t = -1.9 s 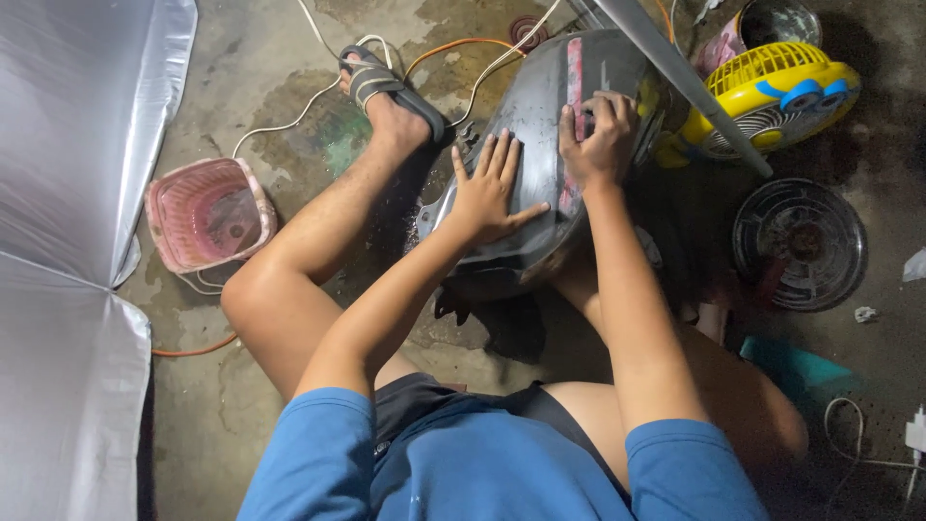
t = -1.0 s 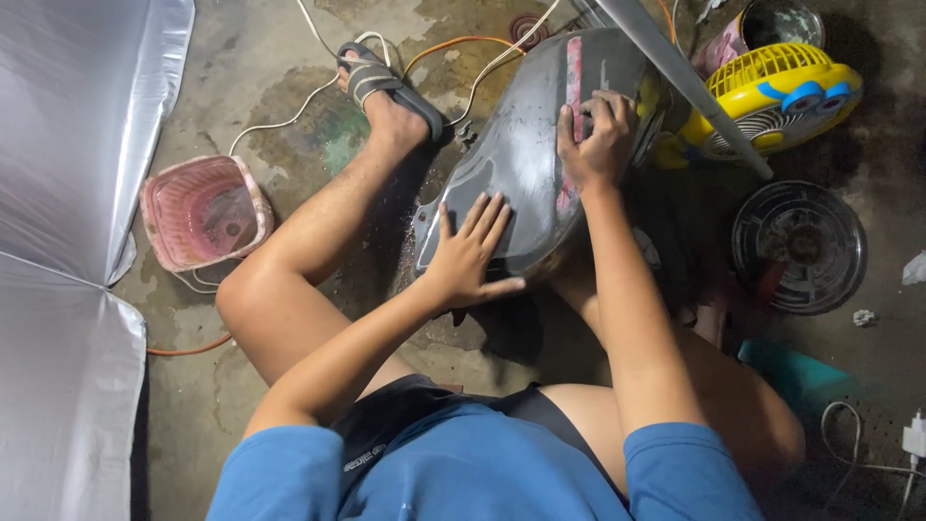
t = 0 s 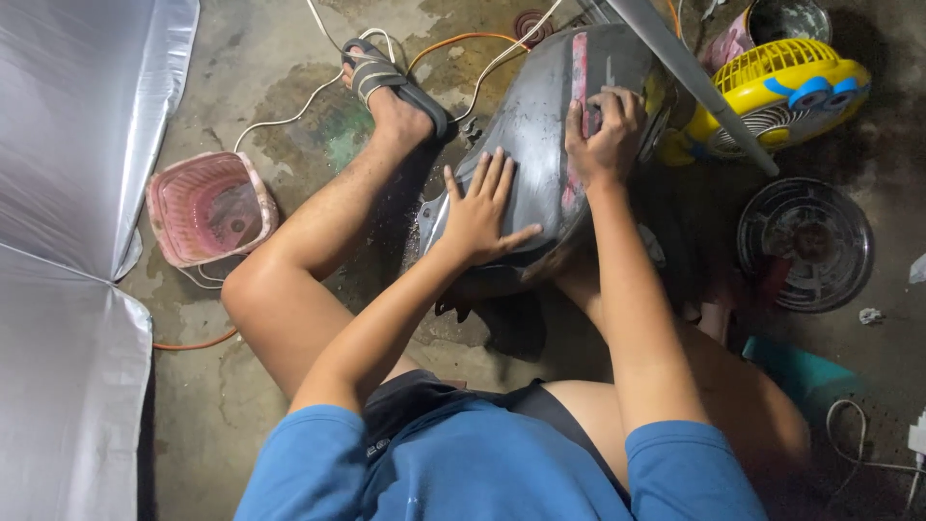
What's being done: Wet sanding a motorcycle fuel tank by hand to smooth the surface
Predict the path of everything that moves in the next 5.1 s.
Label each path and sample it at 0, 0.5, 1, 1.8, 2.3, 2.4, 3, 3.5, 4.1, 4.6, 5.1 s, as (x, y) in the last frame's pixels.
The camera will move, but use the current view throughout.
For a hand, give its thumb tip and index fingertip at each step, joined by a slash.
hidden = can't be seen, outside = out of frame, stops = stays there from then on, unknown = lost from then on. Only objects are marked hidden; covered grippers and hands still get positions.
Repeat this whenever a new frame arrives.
small dark piece of sandpaper: (489, 179) (493, 179) (500, 169) (493, 227) (508, 209) (504, 211) (484, 225) (491, 218) (489, 216) (485, 226) (482, 204)
left hand: (540, 229)/(508, 158) (543, 229)/(513, 158) (551, 218)/(522, 146) (534, 292)/(522, 210) (553, 269)/(536, 189) (550, 274)/(536, 195) (526, 288)/(512, 209) (533, 278)/(519, 201) (529, 275)/(515, 200) (524, 289)/(513, 211) (527, 261)/(509, 186)

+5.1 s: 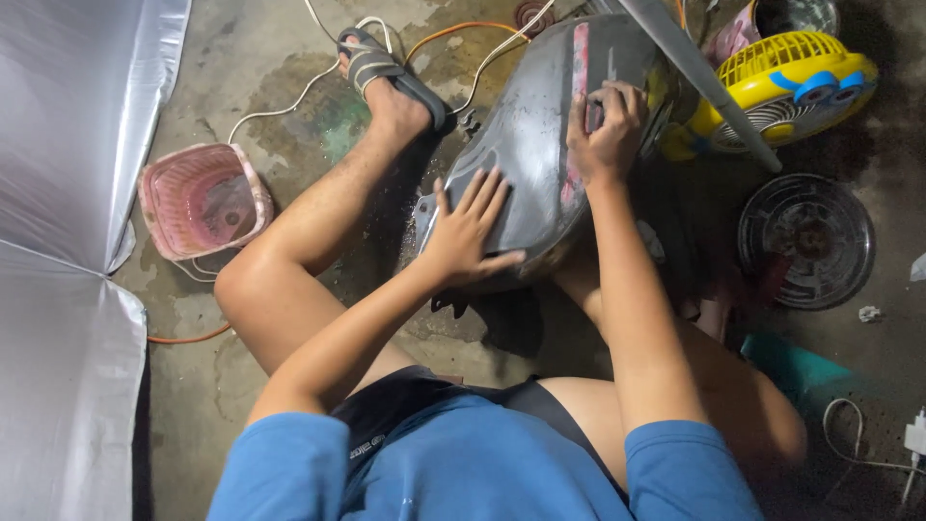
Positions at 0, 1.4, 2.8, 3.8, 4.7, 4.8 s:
small dark piece of sandpaper: (480, 198) (474, 213) (474, 193) (470, 194) (455, 217) (456, 178)
left hand: (525, 257)/(507, 181) (519, 273)/(501, 197) (520, 247)/(501, 174) (514, 251)/(494, 173) (496, 268)/(480, 193) (501, 223)/(477, 154)

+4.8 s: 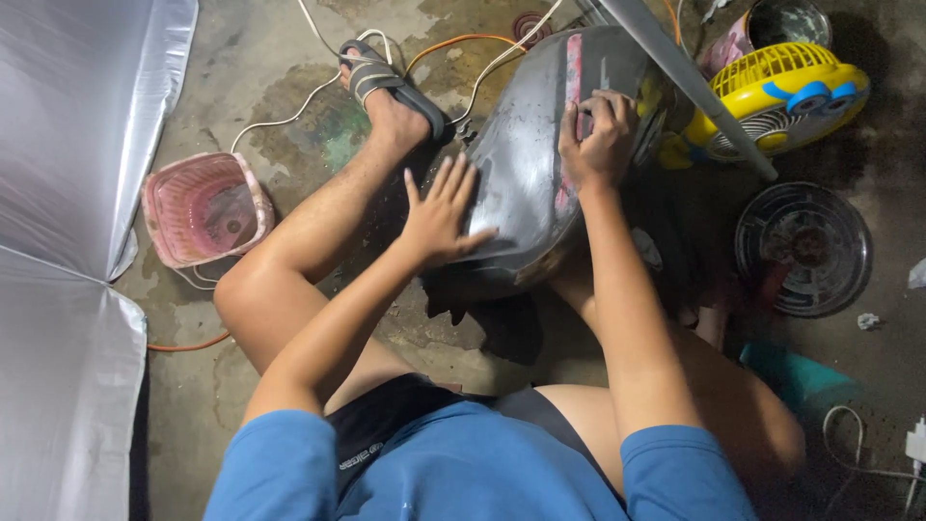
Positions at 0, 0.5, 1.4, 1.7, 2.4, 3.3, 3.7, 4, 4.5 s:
small dark piece of sandpaper: (453, 187) (436, 233) (472, 172) (462, 214) (456, 234) (470, 179) (459, 213) (465, 205) (476, 189)
left hand: (497, 230)/(474, 163) (475, 281)/(455, 211) (524, 213)/(493, 148) (506, 269)/(485, 194) (497, 289)/(479, 215) (516, 230)/(490, 162) (501, 266)/(482, 194) (510, 258)/(485, 183) (525, 239)/(498, 167)

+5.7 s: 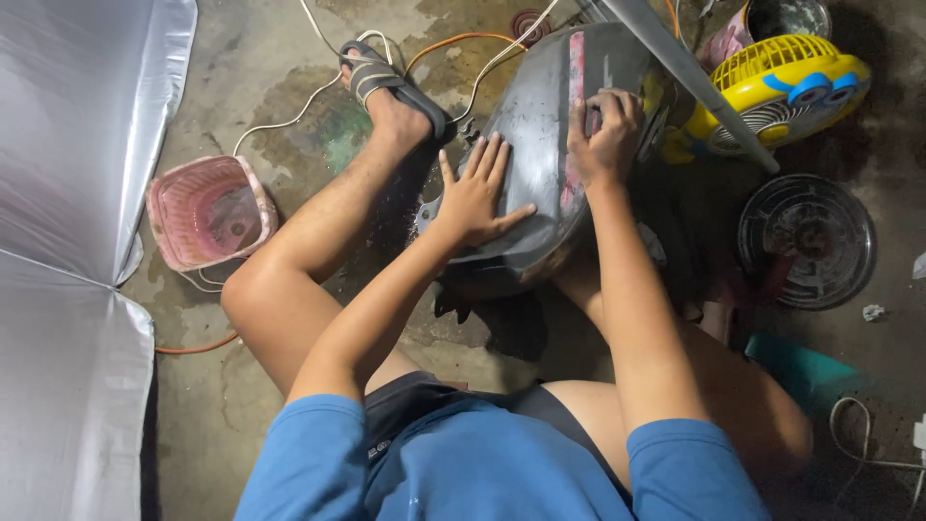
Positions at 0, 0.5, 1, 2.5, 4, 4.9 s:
small dark piece of sandpaper: (483, 166) (475, 170) (458, 214) (464, 200) (477, 186) (459, 212)
left hand: (534, 209)/(505, 140) (527, 207)/(497, 143) (500, 262)/(481, 192) (513, 248)/(481, 178) (526, 234)/(498, 167) (501, 268)/(483, 196)

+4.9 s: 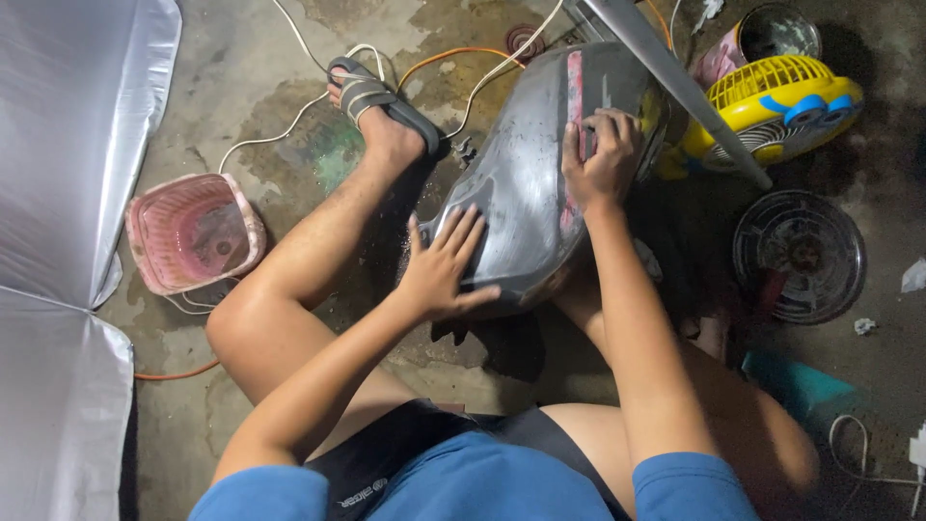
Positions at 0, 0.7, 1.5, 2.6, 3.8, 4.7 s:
small dark piece of sandpaper: (459, 237) (483, 204) (489, 208) (482, 218) (485, 234) (500, 190)
left hand: (502, 295)/(483, 220) (529, 262)/(509, 187) (539, 263)/(514, 189) (528, 273)/(505, 199) (532, 289)/(511, 215) (550, 239)/(523, 166)

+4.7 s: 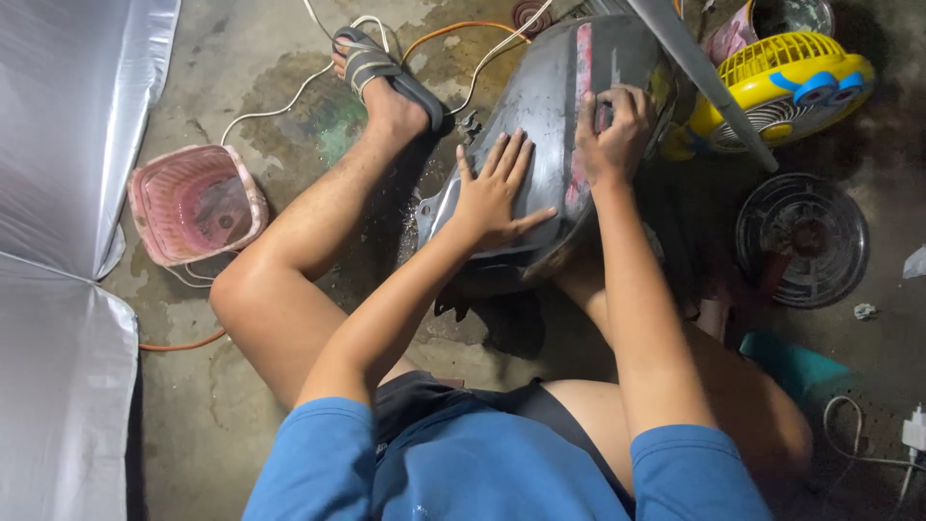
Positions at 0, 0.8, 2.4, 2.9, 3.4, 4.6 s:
grey motorcycle fuel tank: (550, 148) (554, 149) (543, 156) (523, 157) (504, 157) (548, 151)
small dark piece of sandpaper: (505, 164) (489, 176) (437, 236) (459, 205) (413, 222) (457, 186)
left hand: (554, 213)/(528, 140) (535, 227)/(514, 155) (478, 294)/(458, 217) (510, 259)/(484, 182) (464, 264)/(431, 200) (505, 226)/(477, 162)

